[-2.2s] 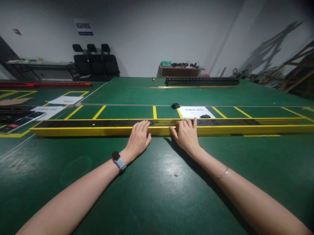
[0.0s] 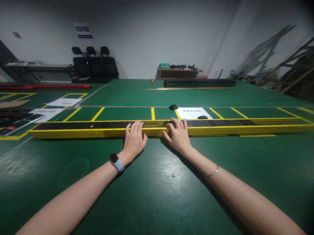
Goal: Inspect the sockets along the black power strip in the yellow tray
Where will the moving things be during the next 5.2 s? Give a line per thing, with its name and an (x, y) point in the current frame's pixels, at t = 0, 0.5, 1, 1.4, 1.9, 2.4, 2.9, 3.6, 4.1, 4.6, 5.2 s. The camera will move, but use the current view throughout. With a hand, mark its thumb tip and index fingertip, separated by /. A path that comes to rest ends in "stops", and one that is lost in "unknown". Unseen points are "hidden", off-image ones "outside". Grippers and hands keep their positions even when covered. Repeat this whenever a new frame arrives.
long yellow tray with black sockets: (169, 131) (169, 131) (169, 131) (180, 132) (193, 131) (192, 130) (192, 130) (194, 130) (194, 130) (191, 130) (191, 130)
right hand: (164, 131)/(166, 126) (165, 130)/(171, 125) (163, 130)/(168, 131) (179, 131)/(183, 132) (164, 135)/(163, 122) (169, 131)/(167, 123) (166, 131)/(167, 126) (171, 130)/(170, 123) (156, 139)/(153, 125) (158, 136)/(156, 125) (161, 131)/(165, 126)

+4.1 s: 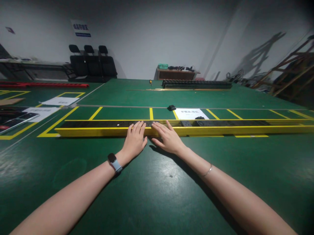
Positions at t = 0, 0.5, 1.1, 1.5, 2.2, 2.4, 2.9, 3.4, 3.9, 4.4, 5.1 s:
long yellow tray with black sockets: (191, 131) (188, 131) (188, 131) (187, 131) (187, 131) (188, 131) (186, 131) (183, 132) (164, 133) stops
right hand: (153, 139)/(150, 125) (156, 137)/(154, 126) (159, 132)/(162, 127) (158, 135)/(158, 126) (159, 135)/(158, 125) (159, 135)/(156, 126) (186, 120)/(188, 116) (192, 119)/(194, 123) (173, 121)/(175, 123) (162, 133)/(161, 130) (168, 129)/(169, 128)

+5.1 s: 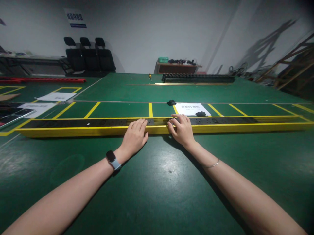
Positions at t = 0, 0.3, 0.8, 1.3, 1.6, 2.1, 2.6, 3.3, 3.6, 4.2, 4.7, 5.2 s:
long yellow tray with black sockets: (163, 129) (163, 128) (165, 129) (165, 129) (165, 128) (165, 129) (166, 129) (188, 127) (193, 127) stops
right hand: (169, 124)/(169, 124) (168, 126)/(168, 124) (155, 135)/(150, 125) (153, 134)/(150, 124) (151, 133)/(151, 124) (156, 130)/(157, 124) (158, 129)/(157, 120) (185, 123)/(185, 115) (172, 122)/(170, 117) (157, 129)/(155, 122) (153, 132)/(151, 122) (156, 132)/(154, 122)

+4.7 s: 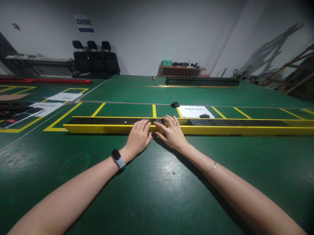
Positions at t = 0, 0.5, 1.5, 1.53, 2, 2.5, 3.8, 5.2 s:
right hand: (157, 133)/(155, 123) (159, 133)/(158, 124) (162, 130)/(160, 119) (162, 130)/(161, 119) (165, 131)/(162, 120) (167, 129)/(168, 119) (173, 123)/(176, 117) (162, 132)/(160, 123)

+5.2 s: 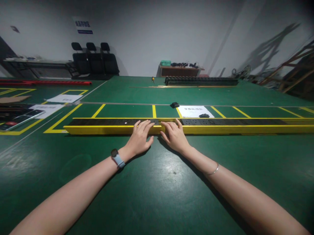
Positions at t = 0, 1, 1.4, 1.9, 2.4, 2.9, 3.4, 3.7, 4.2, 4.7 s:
left hand: (152, 136)/(155, 125) (154, 139)/(158, 125) (152, 133)/(155, 126) (149, 130)/(152, 126) (148, 129)/(150, 127) (147, 129)/(150, 127) (147, 129)/(150, 127) (147, 129)/(150, 127) (147, 129)/(150, 127) (150, 134)/(154, 125)
right hand: (162, 132)/(160, 123) (160, 132)/(158, 120) (159, 134)/(154, 122) (159, 133)/(156, 123) (164, 131)/(162, 122) (166, 131)/(164, 121) (165, 130)/(168, 123) (165, 130)/(169, 124) (166, 131)/(168, 121) (171, 130)/(174, 112)

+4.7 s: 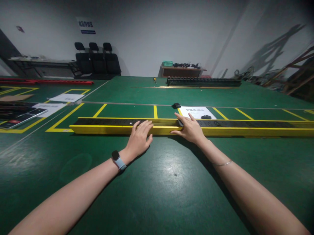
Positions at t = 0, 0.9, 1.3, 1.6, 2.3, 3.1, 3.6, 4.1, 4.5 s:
long yellow tray with black sockets: (203, 131) (217, 131) (218, 131) (218, 131) (219, 131) (218, 131) (218, 130) (217, 130) (211, 131)
right hand: (172, 132)/(175, 113) (170, 128)/(167, 124) (176, 128)/(174, 123) (177, 127)/(174, 125) (197, 121)/(201, 129) (163, 130)/(161, 125) (187, 129)/(186, 120) (204, 120)/(202, 120) (195, 121)/(194, 122)

